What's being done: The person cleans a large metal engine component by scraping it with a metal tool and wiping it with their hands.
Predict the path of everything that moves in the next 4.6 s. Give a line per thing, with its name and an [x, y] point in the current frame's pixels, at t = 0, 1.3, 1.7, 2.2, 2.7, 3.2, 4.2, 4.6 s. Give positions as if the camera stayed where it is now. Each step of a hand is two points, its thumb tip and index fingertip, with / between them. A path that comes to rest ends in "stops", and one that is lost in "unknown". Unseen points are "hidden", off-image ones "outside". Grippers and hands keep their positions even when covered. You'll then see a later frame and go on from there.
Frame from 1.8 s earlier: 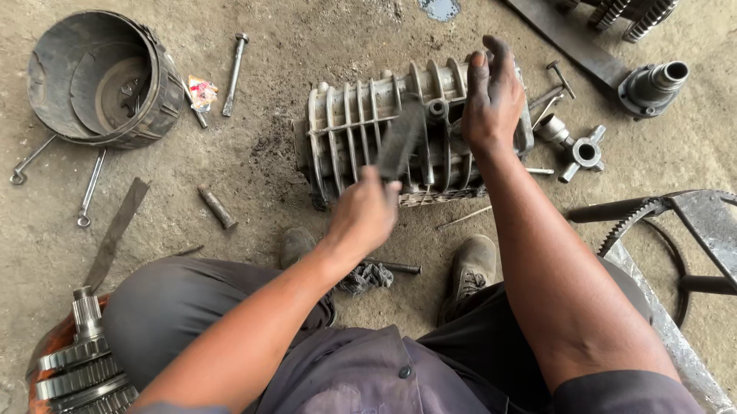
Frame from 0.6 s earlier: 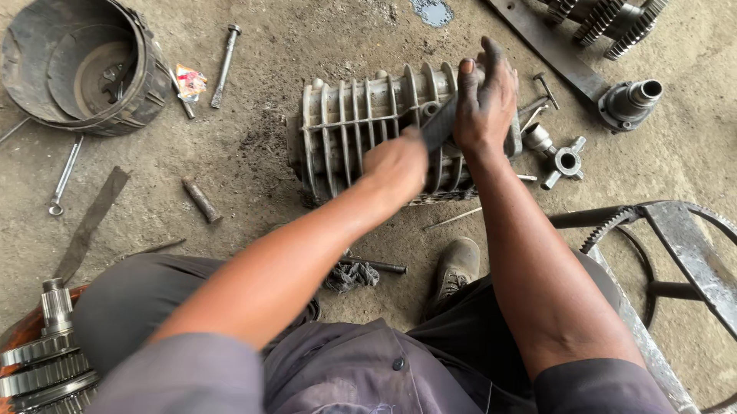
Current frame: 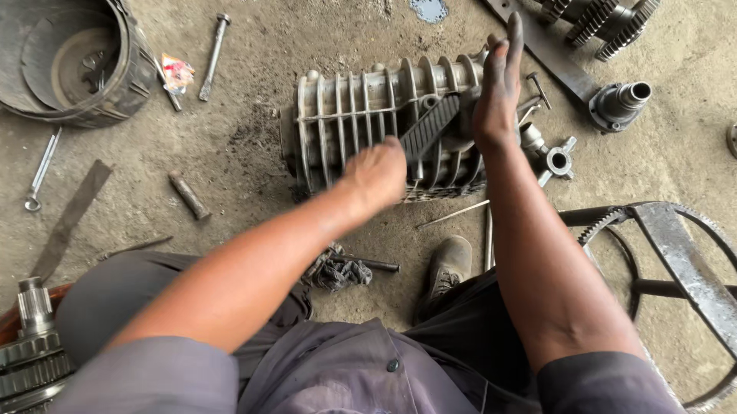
dark ribbed wire brush: [419, 136] [369, 170] [441, 106] [376, 167] [441, 108] [444, 107] [426, 118] [411, 127]
left hand: [380, 169]/[390, 154] [328, 163]/[327, 162] [413, 101]/[410, 90] [332, 176]/[334, 159] [411, 110]/[404, 120] [418, 103]/[410, 107] [396, 117]/[393, 118] [369, 138]/[372, 137]
right hand: [500, 53]/[519, 17] [487, 52]/[513, 18] [483, 55]/[513, 21] [487, 51]/[516, 19] [484, 53]/[512, 21] [478, 55]/[509, 21] [470, 60]/[501, 25] [471, 56]/[498, 21]

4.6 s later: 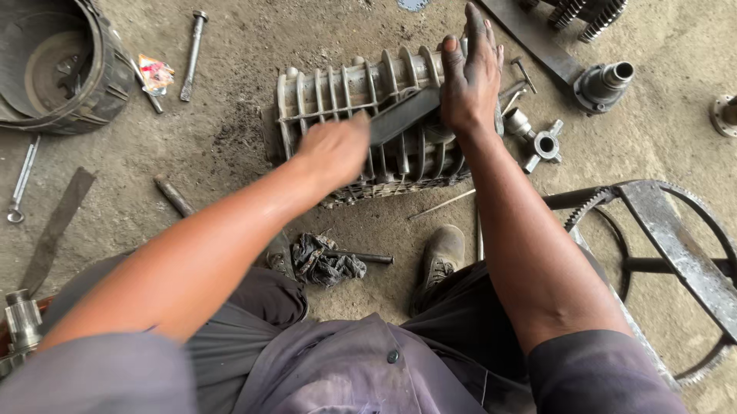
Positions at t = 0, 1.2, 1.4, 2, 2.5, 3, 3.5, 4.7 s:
dark ribbed wire brush: [393, 121] [426, 103] [414, 114] [415, 105] [384, 147] [358, 112] [340, 147] [310, 70]
left hand: [351, 136]/[354, 134] [389, 121]/[395, 108] [372, 142]/[380, 124] [370, 127]/[380, 111] [340, 179]/[347, 170] [336, 151]/[331, 138] [302, 176]/[297, 160] [294, 112]/[279, 73]
right hand: [447, 44]/[474, 6] [455, 46]/[481, 14] [453, 46]/[480, 10] [449, 40]/[473, 8] [455, 39]/[478, 11] [456, 38]/[479, 14] [455, 38]/[477, 17] [456, 42]/[477, 23]

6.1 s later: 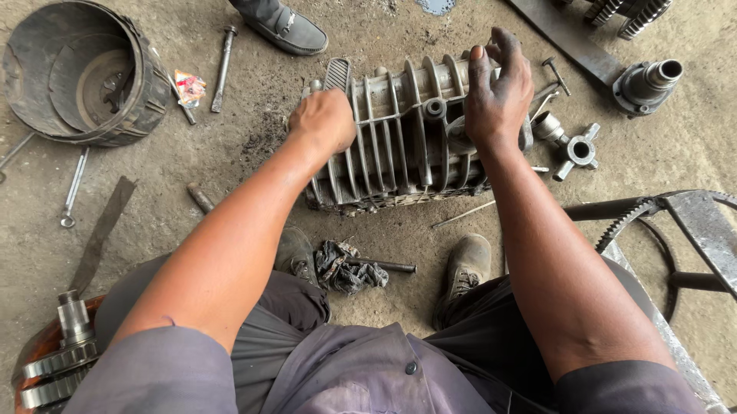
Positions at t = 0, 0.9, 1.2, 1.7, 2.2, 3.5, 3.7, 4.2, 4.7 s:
dark ribbed wire brush: [335, 85] [345, 115] [351, 121] [354, 110] [358, 66] [374, 95] [381, 75] [424, 79] [411, 89]
left hand: [327, 129]/[336, 122] [333, 161]/[341, 130] [342, 167]/[347, 124] [350, 151]/[349, 113] [358, 109]/[359, 99] [367, 137]/[368, 113] [379, 112]/[375, 97] [415, 121]/[418, 101] [415, 126]/[398, 85]
right hand: [476, 51]/[498, 30] [479, 46]/[499, 28] [478, 49]/[498, 30] [480, 49]/[500, 27] [479, 48]/[498, 30] [476, 49]/[493, 34] [482, 49]/[498, 33] [483, 50]/[498, 35] [474, 51]/[486, 41]

